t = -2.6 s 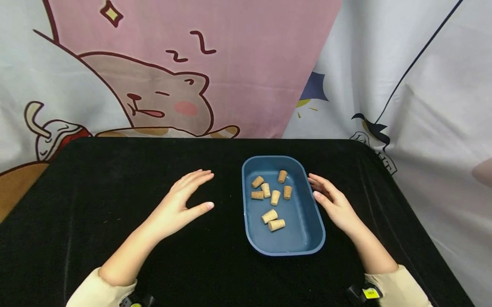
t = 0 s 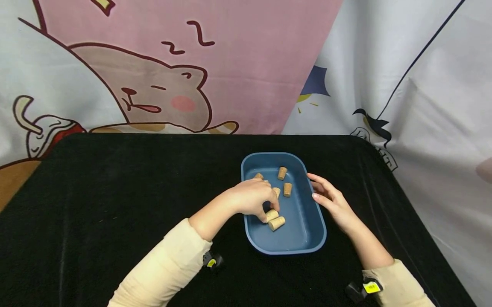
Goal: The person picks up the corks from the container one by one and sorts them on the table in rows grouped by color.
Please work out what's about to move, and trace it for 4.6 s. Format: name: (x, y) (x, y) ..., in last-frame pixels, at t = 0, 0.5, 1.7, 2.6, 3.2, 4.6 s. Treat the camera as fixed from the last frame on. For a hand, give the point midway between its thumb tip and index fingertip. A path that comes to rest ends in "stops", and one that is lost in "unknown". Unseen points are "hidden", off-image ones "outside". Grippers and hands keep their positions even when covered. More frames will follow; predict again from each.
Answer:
light beige cork: (271, 215) (276, 211) (235, 171) (215, 170) (215, 175) (215, 176)
left hand: (278, 218) (284, 214) (242, 173) (221, 170) (220, 175) (234, 166)

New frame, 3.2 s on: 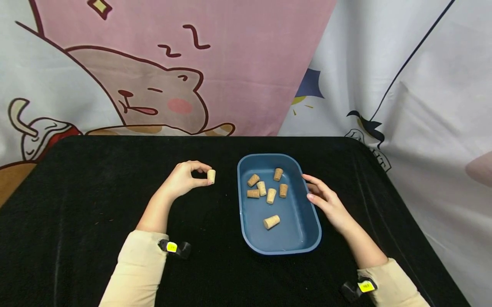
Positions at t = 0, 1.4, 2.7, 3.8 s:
left hand: (217, 176) (230, 167) (280, 208) (282, 218)

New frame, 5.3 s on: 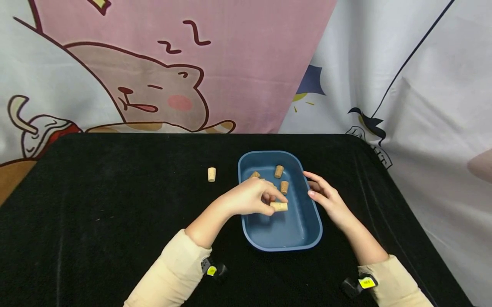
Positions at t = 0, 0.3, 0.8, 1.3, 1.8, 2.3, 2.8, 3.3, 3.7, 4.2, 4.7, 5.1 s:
light beige cork: (279, 206) (279, 199) (275, 188) (259, 170) (234, 166) (211, 163) (201, 164) (199, 169) (199, 173) stops
left hand: (286, 208) (284, 199) (279, 191) (262, 171) (235, 163) (214, 159) (205, 158) (202, 163) (204, 168) (204, 170) (204, 169) (205, 162)

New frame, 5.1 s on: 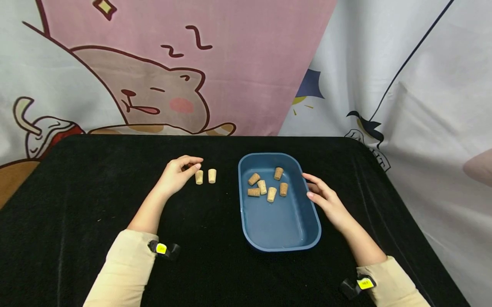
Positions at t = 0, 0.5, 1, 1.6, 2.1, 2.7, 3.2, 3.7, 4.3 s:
light beige cork: (271, 194) (271, 194) (271, 194) (271, 194) (271, 194) (272, 195) (272, 194) (275, 191) (272, 184)
left hand: (206, 163) (225, 161) (257, 174) (282, 188) (283, 189) (280, 195) (280, 197) (283, 193) (279, 185)

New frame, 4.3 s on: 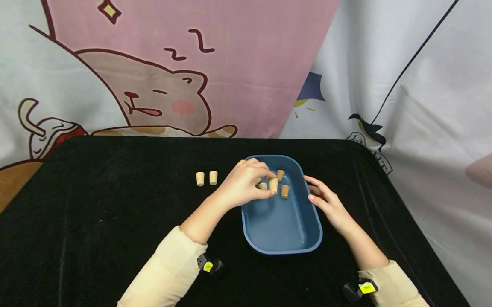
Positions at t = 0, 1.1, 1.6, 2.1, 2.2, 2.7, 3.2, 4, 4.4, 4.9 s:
light beige cork: (273, 186) (204, 172) (191, 174) (189, 178) stops
left hand: (281, 187) (209, 173) (196, 174) (193, 178) (193, 179) (193, 181) (193, 180) (197, 167) (221, 171) (254, 175)

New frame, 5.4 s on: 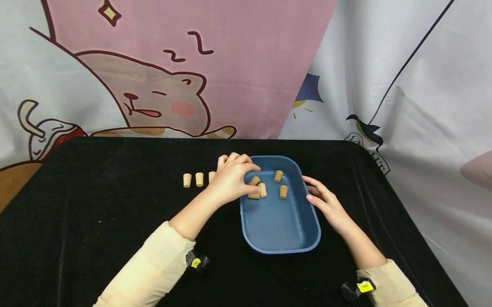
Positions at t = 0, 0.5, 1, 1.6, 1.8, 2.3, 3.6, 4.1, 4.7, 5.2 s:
light beige cork: (262, 190) (262, 190) (263, 189) (265, 187) (266, 186) (260, 179) (191, 159) (180, 165) (176, 172) (175, 179)
left hand: (267, 180) (271, 185) (271, 191) (270, 191) (273, 189) (268, 180) (195, 160) (184, 165) (179, 173) (178, 179)

